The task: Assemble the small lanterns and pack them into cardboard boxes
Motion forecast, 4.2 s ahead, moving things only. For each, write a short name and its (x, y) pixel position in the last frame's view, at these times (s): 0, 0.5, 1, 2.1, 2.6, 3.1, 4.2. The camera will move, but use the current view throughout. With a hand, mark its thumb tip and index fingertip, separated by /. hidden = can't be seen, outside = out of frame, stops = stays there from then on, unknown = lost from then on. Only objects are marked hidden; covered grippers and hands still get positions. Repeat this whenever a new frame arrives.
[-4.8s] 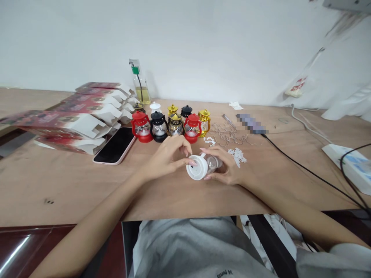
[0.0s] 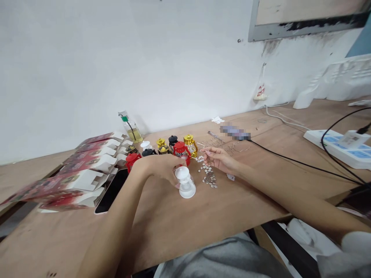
white mini lantern: (185, 182) (197, 179) (183, 176) (188, 189) (189, 189) (190, 192) (195, 195)
thin wire lantern handle: (201, 148) (207, 147) (206, 152) (202, 160) (202, 160) (200, 165) (202, 174)
left hand: (180, 187)/(183, 177) (193, 194)/(204, 184) (186, 172)/(187, 168) (195, 189)/(194, 176) (196, 193)/(194, 179) (195, 199)/(195, 182) (197, 206)/(202, 190)
right hand: (206, 153)/(202, 152) (213, 142)/(217, 160) (209, 151)/(214, 162) (204, 155)/(205, 166) (204, 155)/(204, 165) (200, 160)/(203, 169) (201, 174)/(206, 179)

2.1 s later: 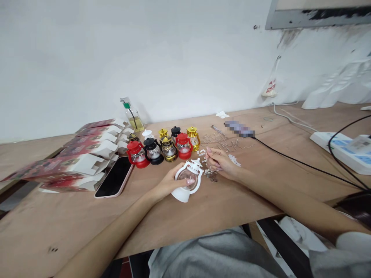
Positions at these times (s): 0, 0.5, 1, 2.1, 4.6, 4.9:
white mini lantern: (188, 181) (188, 181) (189, 184) (194, 187) (195, 169) (196, 163)
thin wire lantern handle: (204, 153) (204, 153) (202, 158) (203, 168) hidden hidden
left hand: (195, 182)/(194, 169) (196, 186)/(194, 171) (195, 191)/(195, 174) (197, 198)/(202, 183) unknown
right hand: (207, 148)/(207, 159) (207, 148)/(206, 159) (203, 153)/(204, 163) (202, 167)/(207, 173) (189, 180)/(187, 157) (196, 169)/(184, 160)

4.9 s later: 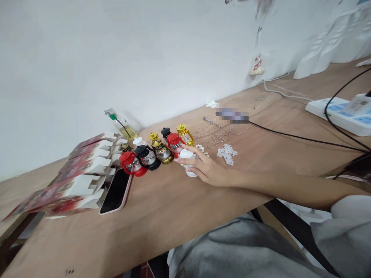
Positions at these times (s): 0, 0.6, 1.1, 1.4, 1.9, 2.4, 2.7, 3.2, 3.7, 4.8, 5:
red printed cardboard box: (60, 191) (60, 191) (64, 197) (95, 193) (156, 184) (163, 176) (162, 176) (159, 180) (160, 184) stops
right hand: (191, 168)/(176, 163) (196, 177)/(181, 181) (194, 179)/(181, 184) (194, 181)/(180, 187) (189, 193)/(176, 183) (189, 186)/(187, 180) (190, 184)/(188, 182) (191, 178)/(185, 174) (193, 178)/(184, 171) (187, 189)/(188, 186) (187, 189)/(188, 185)

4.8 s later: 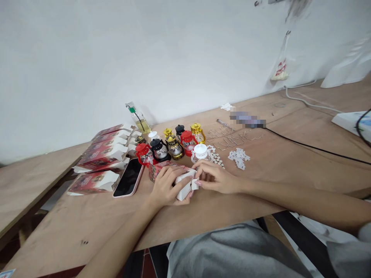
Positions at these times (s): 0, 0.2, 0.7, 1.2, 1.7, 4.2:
white mini lantern: (201, 155) (201, 155) (201, 155) (201, 155) (201, 155) (171, 150)
red printed cardboard box: (173, 178) (174, 178) (174, 177) (175, 179) (180, 184) (194, 176)
left hand: (191, 190)/(192, 179) (192, 189)/(192, 178) (192, 188)/(192, 177) (194, 190)/(194, 180) (196, 200)/(198, 190) (195, 179)/(173, 164)
right hand: (196, 185)/(197, 182) (196, 185)/(197, 181) (195, 181)/(195, 179) (194, 184)/(198, 174) (196, 193)/(185, 170) (177, 140)/(181, 128)

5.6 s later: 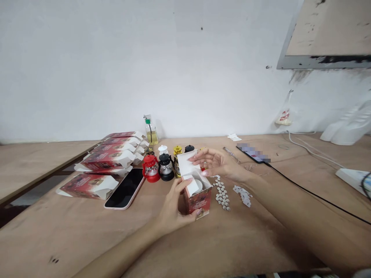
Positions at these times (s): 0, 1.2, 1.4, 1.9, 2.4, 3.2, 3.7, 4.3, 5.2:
red printed cardboard box: (197, 196) (210, 149) (192, 102) (169, 138) stops
red mini lantern: (196, 167) (196, 167) (196, 167) (196, 167) (196, 167) (202, 192) (181, 181) (179, 179) (179, 179)
left hand: (197, 210)/(192, 181) (201, 221)/(203, 193) (202, 219)/(204, 194) (203, 219)/(203, 192) (203, 217)/(203, 191) (201, 203)/(211, 199) (197, 194)/(191, 177) (196, 192)/(188, 175) (196, 191)/(190, 176)
right hand: (201, 175)/(197, 160) (208, 160)/(196, 127) (186, 113)/(185, 79) (164, 141)/(168, 129) (181, 129)/(180, 119) (208, 215)/(204, 217) (210, 188)/(209, 184) (206, 196)/(210, 179) (201, 202)/(199, 182)

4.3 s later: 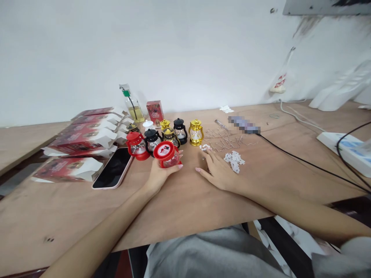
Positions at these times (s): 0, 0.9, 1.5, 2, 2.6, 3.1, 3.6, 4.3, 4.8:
red mini lantern: (168, 155) (168, 155) (171, 157) (175, 160) (179, 165) (183, 169) (187, 173) stops
silver button battery: hidden hidden hidden hidden hidden hidden (200, 170) (192, 174) (191, 172)
left hand: (186, 165)/(178, 151) (186, 164)/(179, 152) (188, 167)/(182, 154) (189, 170)/(182, 155) (187, 173)/(184, 157) (188, 176)/(189, 160) stops
right hand: (197, 168)/(201, 152) (192, 174)/(189, 156) (195, 160)/(194, 155) (196, 160)/(198, 157) (196, 159)/(198, 158) (197, 156)/(199, 157) (204, 171)/(199, 168) (199, 177)/(192, 183) (203, 161)/(199, 161)

